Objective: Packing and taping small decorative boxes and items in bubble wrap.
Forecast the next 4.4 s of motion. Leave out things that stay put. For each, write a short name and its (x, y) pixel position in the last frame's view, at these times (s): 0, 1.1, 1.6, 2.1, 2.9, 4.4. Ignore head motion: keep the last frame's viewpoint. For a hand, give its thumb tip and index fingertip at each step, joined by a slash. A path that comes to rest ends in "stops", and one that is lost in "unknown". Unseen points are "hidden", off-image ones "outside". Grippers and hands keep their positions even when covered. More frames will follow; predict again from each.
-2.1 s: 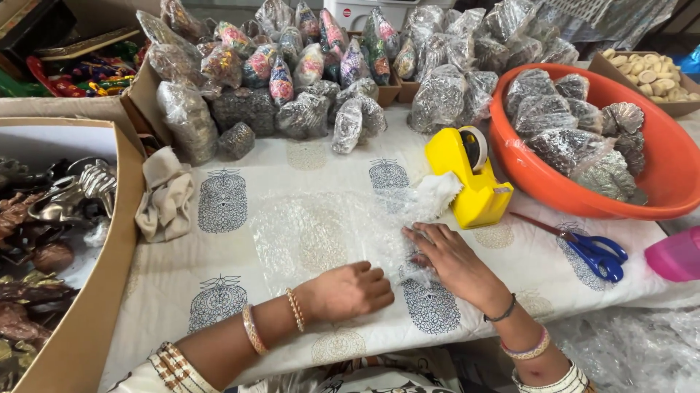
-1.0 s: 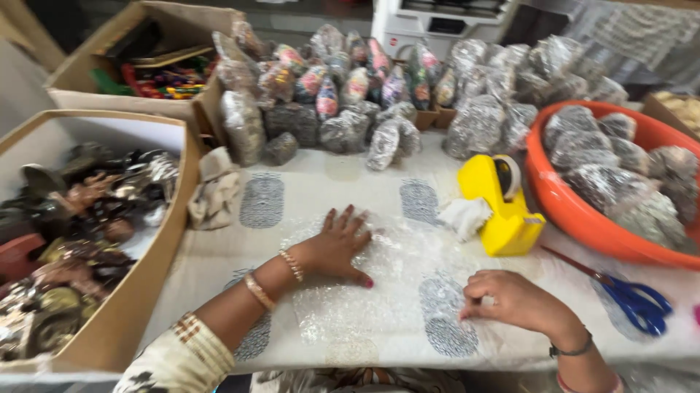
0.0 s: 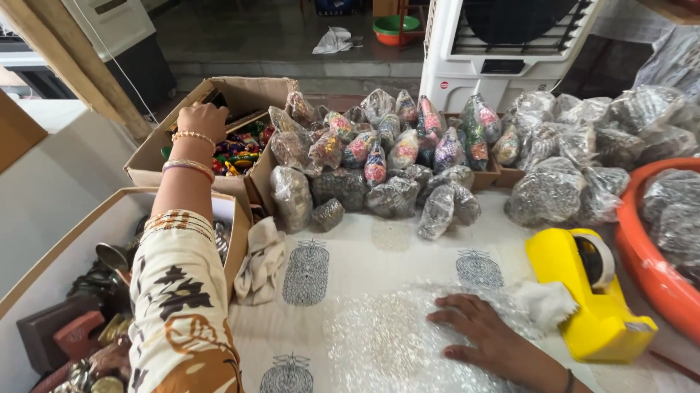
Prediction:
painted box lid with gold rim: (241, 119) (228, 14) (451, 339) (435, 342) (436, 347) (437, 354)
black box base with floral sides: (210, 100) (210, 100) (210, 100) (215, 102) (201, 107) (535, 367)
left hand: (219, 123)/(221, 117) (222, 45)/(188, 37) (397, 351)/(418, 327) (217, 133)/(218, 125) (185, 136)/(178, 129) (439, 319)/(433, 296)
right hand: (443, 353)/(429, 317) (454, 328)/(441, 311) (484, 315)/(450, 298) (461, 331)/(457, 320) (459, 337)/(451, 325) (522, 309)/(512, 282)

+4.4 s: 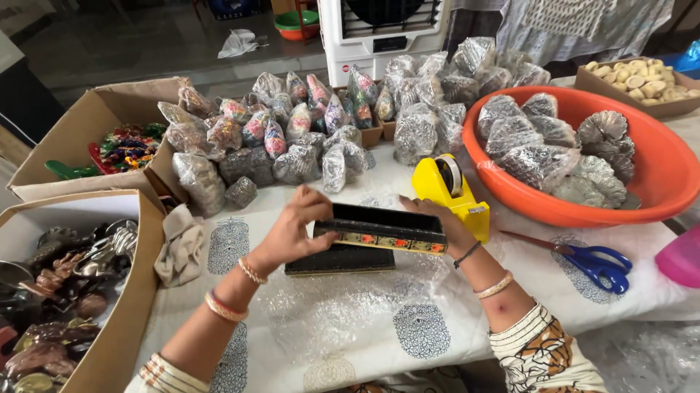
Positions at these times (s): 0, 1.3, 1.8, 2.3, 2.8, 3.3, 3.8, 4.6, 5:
painted box lid with gold rim: (341, 260) (341, 260) (341, 260) (341, 260) (341, 260) (341, 260) (341, 260) (328, 252) (324, 244)
black box base with floral sides: (381, 229) (363, 235) (343, 215) (358, 203) (370, 200) (352, 197) (324, 217) stops
white wiping cloth: hidden (340, 226) (418, 172) (364, 223) (357, 214) (411, 175) (335, 248) (354, 240) (354, 213)
left hand: (334, 235)/(328, 220) (341, 266)/(335, 217) (325, 230)/(321, 208) (319, 222)/(333, 228) (331, 225)/(339, 224) (320, 223)/(319, 216) (305, 237)/(298, 217) (325, 282)/(323, 231) (313, 242)/(324, 240)
right hand: (413, 224)/(401, 204) (335, 277)/(333, 245) (421, 176)/(424, 174) (375, 236)/(367, 232) (367, 234)/(354, 226) (412, 189)/(416, 178) (349, 269)/(347, 259) (363, 275)/(351, 252) (366, 244)/(360, 237)

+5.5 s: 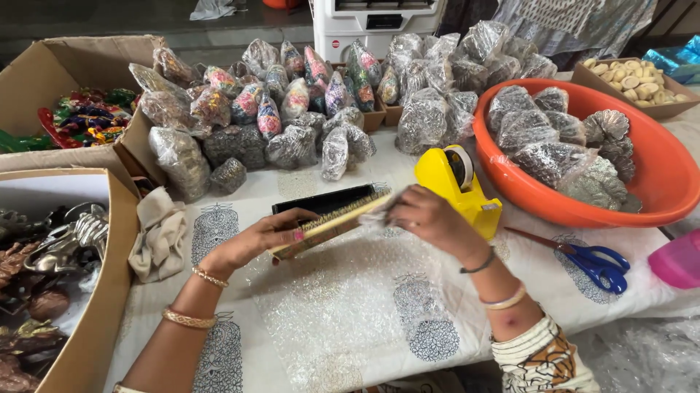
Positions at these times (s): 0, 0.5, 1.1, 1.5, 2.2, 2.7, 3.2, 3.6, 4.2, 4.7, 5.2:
painted box lid with gold rim: (331, 225) (345, 263) (356, 272) (356, 272) (356, 272) (356, 272) (356, 272) (342, 268) stops
white wiping cloth: (380, 214) (430, 231) (430, 231) (430, 231) (430, 231) (430, 231) (430, 231) (430, 231) (430, 231) (430, 231) (401, 227)
left hand: (303, 237)/(316, 220) (315, 276)/(320, 242) (448, 228)/(460, 198) (458, 222)/(470, 184) (453, 224)/(462, 188) (453, 224)/(463, 187) (426, 245)/(423, 218) (388, 276)/(379, 260) (388, 277)/(374, 268) (383, 273)/(371, 263) (316, 234)/(309, 190)
right hand: (394, 222)/(390, 218) (479, 162)/(478, 156) (505, 151)/(496, 150) (509, 150)/(497, 145) (508, 149)/(494, 144) (499, 153)/(492, 147) (475, 165)/(479, 151) (475, 162)/(478, 153) (483, 159)/(485, 148) (485, 156)/(491, 149) (388, 229)/(388, 209)

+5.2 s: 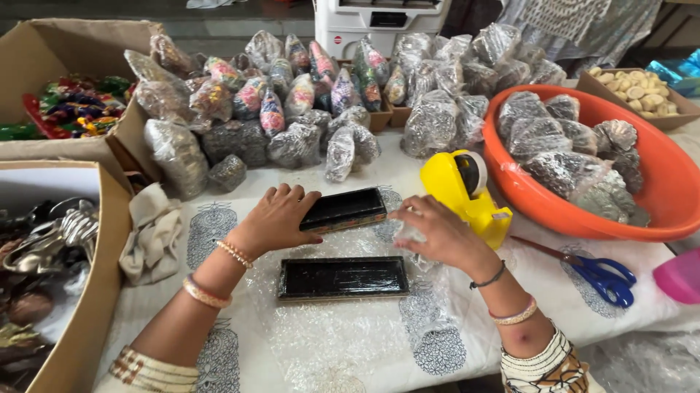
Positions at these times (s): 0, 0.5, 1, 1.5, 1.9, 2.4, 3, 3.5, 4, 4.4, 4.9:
painted box lid with gold rim: (342, 277) (342, 277) (340, 275) (367, 229) (348, 210) (348, 217) (343, 210) (368, 216) (362, 233) (376, 232) (415, 145)
black box base with floral sides: (337, 211) (334, 216) (329, 243) (328, 275) (328, 275) (328, 275) (338, 253) (365, 257) (356, 268) (372, 215) (388, 164)
white wiping cloth: (413, 237) (457, 268) (448, 336) (448, 336) (448, 336) (448, 336) (448, 336) (463, 289) (523, 269) (533, 263) (533, 263)
clear bubble wrap sheet: (350, 311) (350, 311) (350, 311) (350, 311) (350, 311) (350, 311) (360, 294) (352, 292) (352, 292) (352, 292) (342, 282)
left hand: (321, 240)/(314, 195) (315, 239)/(319, 195) (326, 250)/(326, 206) (352, 262)/(366, 212) (340, 235)/(338, 193) (335, 241)/(341, 202) (330, 241)/(341, 196) (352, 254)/(363, 201) (348, 263)/(363, 218) (348, 253)/(376, 216) (324, 213)/(316, 209)
right hand: (396, 237)/(396, 217) (430, 232)/(444, 230) (383, 306)/(370, 254) (423, 207)/(412, 225) (424, 206)/(410, 206) (403, 223)/(401, 211) (410, 232)/(409, 219) (415, 242)/(419, 227) (521, 259)/(516, 245) (424, 227)/(432, 189) (450, 178)/(426, 170)

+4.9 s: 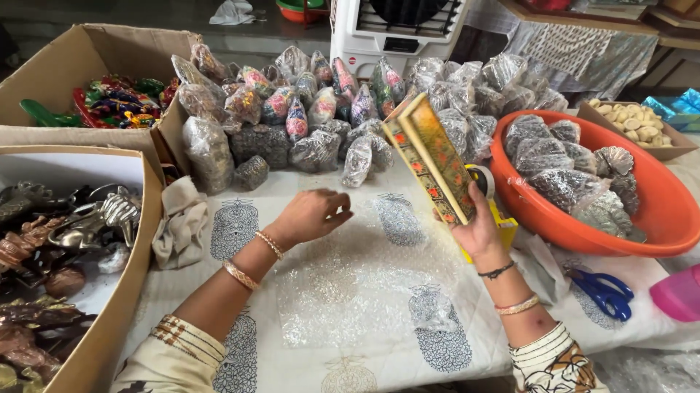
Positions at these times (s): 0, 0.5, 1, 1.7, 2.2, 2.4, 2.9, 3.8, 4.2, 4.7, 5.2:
painted box lid with gold rim: (440, 155) (383, 204) (389, 192) (374, 279) (375, 276) (375, 276) (375, 276) (375, 276) (369, 271) stops
black box base with floral sides: (419, 166) (400, 190) (384, 210) (371, 259) (372, 256) stops
left hand: (348, 212)/(341, 208) (335, 234)/(344, 202) (332, 223)/(338, 200) (336, 216)/(334, 199) (341, 217)/(330, 204) (344, 215)/(334, 211) (355, 210)/(348, 205) (350, 274)/(374, 255) (327, 244)/(344, 216) (326, 221)/(323, 217) (324, 212)/(321, 214)
right hand: (470, 188)/(447, 179) (424, 211)/(417, 214) (423, 220)/(423, 198) (414, 283)/(399, 247) (408, 233)/(401, 230) (412, 224)/(405, 217) (447, 200)/(446, 190) (431, 239)/(428, 235) (400, 284)/(384, 244) (403, 260)/(401, 243) (404, 281)/(392, 261)

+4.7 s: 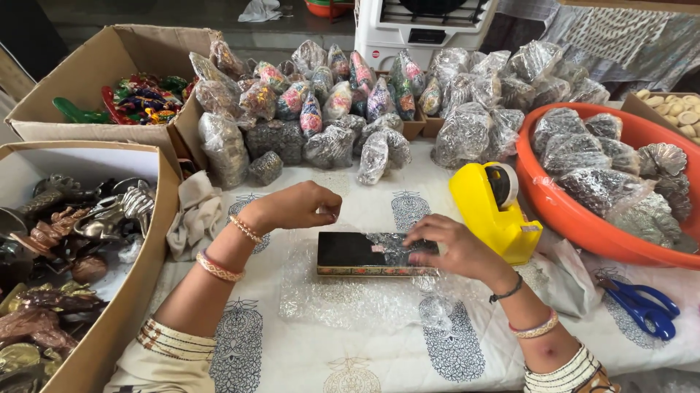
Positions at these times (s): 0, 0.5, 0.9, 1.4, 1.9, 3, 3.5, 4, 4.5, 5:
clear bubble wrap sheet: (372, 278) (367, 281) (368, 277) (368, 278) (368, 278) (373, 277) (383, 272) (392, 274) (392, 283) (387, 282)
left hand: (333, 220)/(329, 216) (331, 211)/(328, 212) (330, 207)/(328, 208) (332, 205)/(329, 202) (331, 203)/(329, 200) (336, 233)/(333, 231) (353, 278)/(344, 262) (354, 287)/(365, 250) (358, 294)/(389, 274) (372, 289)/(377, 277)
right hand: (411, 262)/(410, 243) (411, 283)/(400, 263) (450, 217)/(451, 207) (399, 282)/(393, 228) (401, 278)/(404, 224) (415, 244)/(419, 215) (437, 218)/(449, 184) (455, 214)/(456, 206) (477, 273)/(475, 276) (438, 283)/(434, 265)

